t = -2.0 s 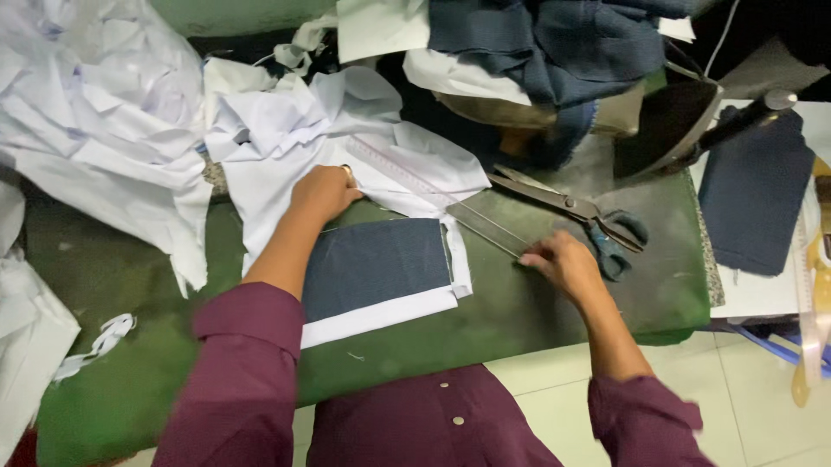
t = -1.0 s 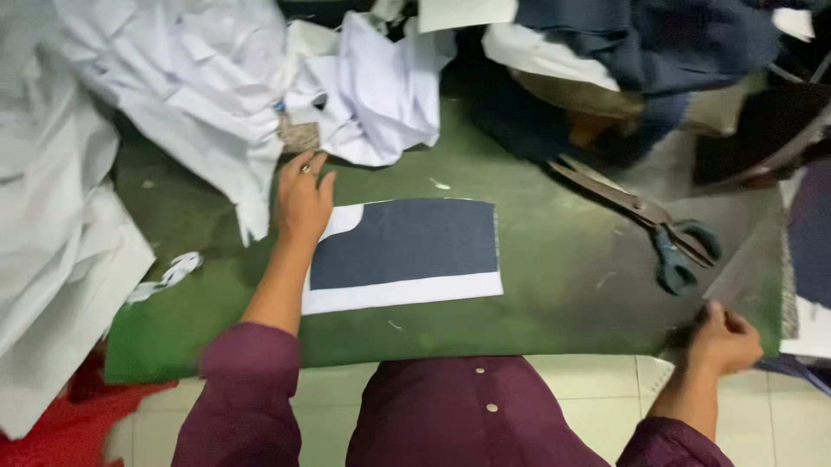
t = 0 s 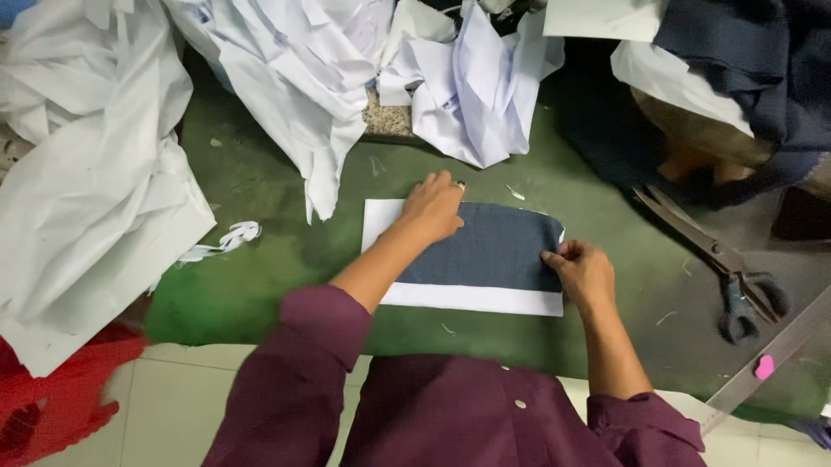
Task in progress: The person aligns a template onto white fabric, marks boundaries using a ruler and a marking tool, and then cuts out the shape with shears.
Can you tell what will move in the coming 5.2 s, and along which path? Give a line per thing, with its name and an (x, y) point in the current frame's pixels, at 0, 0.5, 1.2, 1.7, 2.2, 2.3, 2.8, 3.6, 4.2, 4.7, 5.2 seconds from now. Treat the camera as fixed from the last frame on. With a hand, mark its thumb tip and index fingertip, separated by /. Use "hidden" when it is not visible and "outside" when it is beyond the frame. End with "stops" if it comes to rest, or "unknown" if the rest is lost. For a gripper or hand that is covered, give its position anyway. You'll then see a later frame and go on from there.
dark blue curved template: (480, 249) (468, 244) (476, 243) (476, 243) (476, 243) (476, 243) (463, 245) (503, 297) (487, 291) (453, 288) (468, 293)
folded white fabric panel: (467, 298) (467, 298) (467, 298) (458, 300) (462, 300) (458, 298) (461, 299) (457, 286) (511, 243) (464, 240) (465, 242)
large shears with teal handles: (725, 259) (725, 259) (725, 259) (725, 259) (725, 259) (725, 259) (725, 259) (725, 259) (725, 259) (725, 266) (553, 449)
left hand: (461, 219)/(459, 200) (538, 238)/(553, 216) (471, 198)/(472, 186) (348, 301)/(344, 296) (360, 296)/(346, 292) (362, 298)/(344, 291) (364, 292)/(358, 296) (532, 188)/(529, 195) (453, 247)/(441, 219) (406, 270)/(390, 257) (520, 307)/(541, 274)
right hand: (544, 260)/(558, 260) (541, 262)/(555, 260) (629, 276)/(650, 262) unknown

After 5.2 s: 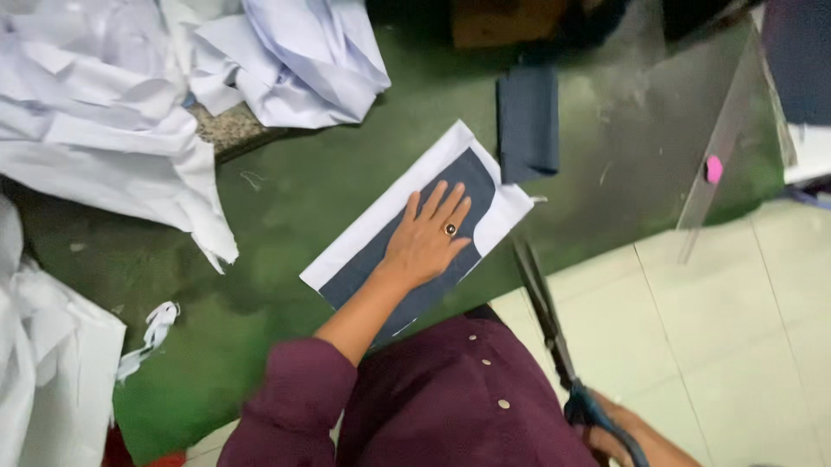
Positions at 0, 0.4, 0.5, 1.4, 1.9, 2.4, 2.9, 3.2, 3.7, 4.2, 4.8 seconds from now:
large shears with teal handles: (558, 350) (538, 382) (542, 385) (537, 334) (538, 333) (501, 346) (446, 327) (442, 315) (439, 304) (467, 300) (527, 281)
folded dark blue fabric square: (528, 123) (533, 123) (545, 124) (637, 109) stops
left hand: (468, 238)/(470, 197) (518, 155)/(503, 121) (534, 112)/(530, 95) (473, 261)/(481, 206) (474, 263)/(480, 205) (473, 258)/(485, 209) (464, 242)/(482, 209) (464, 241)/(482, 208) (460, 242)/(479, 210) (462, 239)/(480, 205) (466, 238)/(484, 201)
right hand: (585, 419)/(562, 392) (553, 462)/(535, 443) (547, 465)/(539, 420) (545, 398)/(537, 382) (552, 399)/(544, 382) (488, 409)/(488, 402) (412, 383)/(408, 363) (403, 369)/(400, 354) (397, 351)/(401, 337) (442, 352)/(440, 337) (510, 344)/(512, 336)

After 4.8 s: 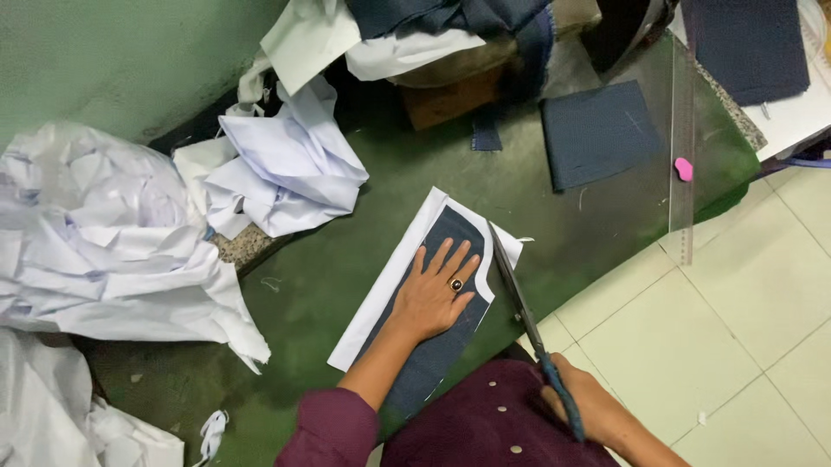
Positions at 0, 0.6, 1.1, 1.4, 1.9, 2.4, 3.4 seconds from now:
large shears with teal handles: (530, 327) (565, 289) (546, 305) (543, 300) (554, 285) (604, 275) (603, 270)
left hand: (470, 293)/(478, 256) (473, 293)/(476, 254) (472, 293)/(472, 251) (471, 294)/(470, 251) (473, 292)/(465, 246) (407, 211)/(397, 192) outside
right hand: (542, 387)/(543, 378) (613, 346)/(605, 333) (577, 358)/(574, 346) (575, 359)/(571, 351) (597, 337)/(598, 330) (644, 331)/(610, 317) (644, 326)/(611, 306)

